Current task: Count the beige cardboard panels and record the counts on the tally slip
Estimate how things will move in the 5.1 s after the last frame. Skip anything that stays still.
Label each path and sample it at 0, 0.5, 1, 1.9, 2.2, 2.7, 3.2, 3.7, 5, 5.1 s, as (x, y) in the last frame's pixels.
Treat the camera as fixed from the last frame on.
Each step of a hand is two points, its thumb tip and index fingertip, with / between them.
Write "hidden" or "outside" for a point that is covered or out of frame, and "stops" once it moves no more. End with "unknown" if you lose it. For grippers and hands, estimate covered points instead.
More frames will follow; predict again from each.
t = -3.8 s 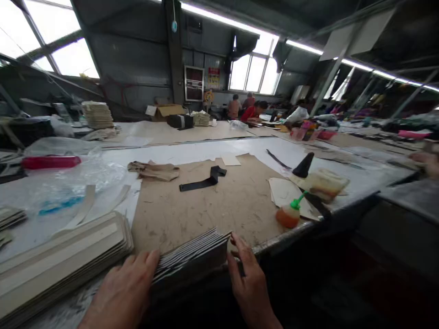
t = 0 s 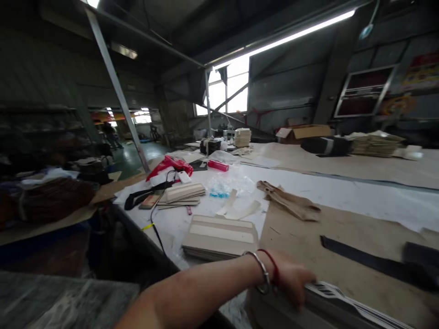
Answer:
first stack of beige cardboard panels: (326, 309) hidden hidden hidden hidden (356, 322) stops
second stack of beige cardboard panels: (182, 195) (182, 195) (185, 193) (184, 190) (186, 175) (222, 180) (292, 300) outside outside outside
left hand: (307, 312)/(307, 293) (199, 204)/(199, 196) (176, 206)/(179, 196) (170, 200)/(177, 195) (178, 197)/(177, 185) (198, 187)/(203, 182) (253, 309)/(268, 295) (271, 299)/(277, 298) (260, 290)/(277, 293) (261, 291)/(278, 294)

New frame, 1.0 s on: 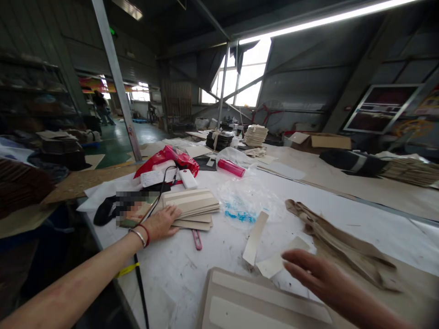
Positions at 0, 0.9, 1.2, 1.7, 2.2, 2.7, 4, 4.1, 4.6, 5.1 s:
second stack of beige cardboard panels: (190, 207) (188, 201) (198, 185) (380, 285) hidden hidden hidden hidden hidden hidden
left hand: (175, 227)/(181, 211) (166, 217)/(176, 209) (181, 219)/(181, 199) (274, 273)/(250, 224) unknown

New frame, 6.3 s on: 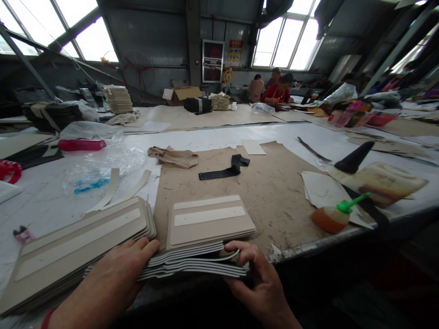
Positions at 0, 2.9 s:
left hand: (136, 272)/(160, 253) (96, 300)/(103, 268)
right hand: (229, 273)/(240, 270) (211, 265)/(215, 248)

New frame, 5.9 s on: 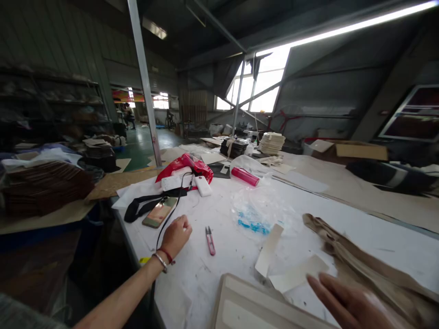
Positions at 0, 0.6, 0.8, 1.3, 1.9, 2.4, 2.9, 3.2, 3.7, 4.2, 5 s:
white tally slip booklet: (176, 182) (176, 182) (176, 181) (171, 161) (255, 177) (323, 216) outside hidden hidden hidden hidden
black pen: hidden hidden hidden hidden (306, 222) (397, 268) hidden hidden hidden hidden hidden
left hand: (187, 225)/(186, 229) (170, 190)/(172, 183) (172, 187)/(178, 181) (180, 163)/(179, 164) (238, 164)/(244, 159) (291, 207)/(300, 197) (354, 328)/(422, 323) unknown
right hand: (292, 268)/(313, 291) (196, 184)/(194, 186) (190, 182)/(189, 184) (198, 174)/(196, 175) (294, 200)/(282, 216) (366, 240)/(377, 251) unknown

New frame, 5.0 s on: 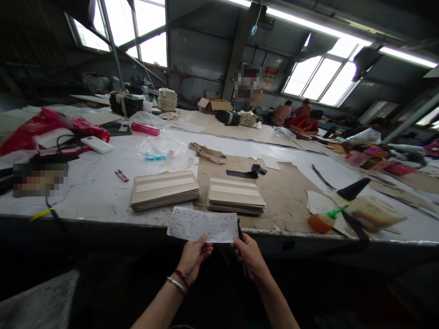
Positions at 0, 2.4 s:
white tally slip booklet: (203, 226) (271, 208)
black pen: (241, 245) (334, 280)
left hand: (206, 236)/(207, 239) (280, 221)/(274, 209)
right hand: (232, 236)/(233, 239) (326, 267)/(315, 273)

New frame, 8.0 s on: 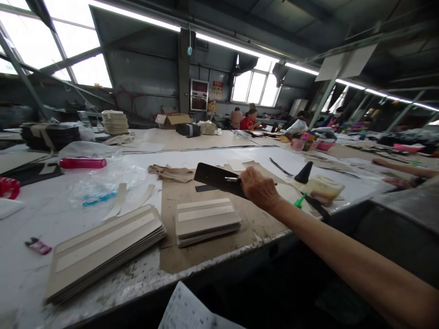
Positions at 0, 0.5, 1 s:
black pen: (239, 181) (212, 231) (245, 234)
single beige panel with dark underside: (223, 180) (201, 214) (205, 215)
right hand: (244, 178)/(243, 181) (216, 222)/(214, 226) (241, 230)/(240, 231)

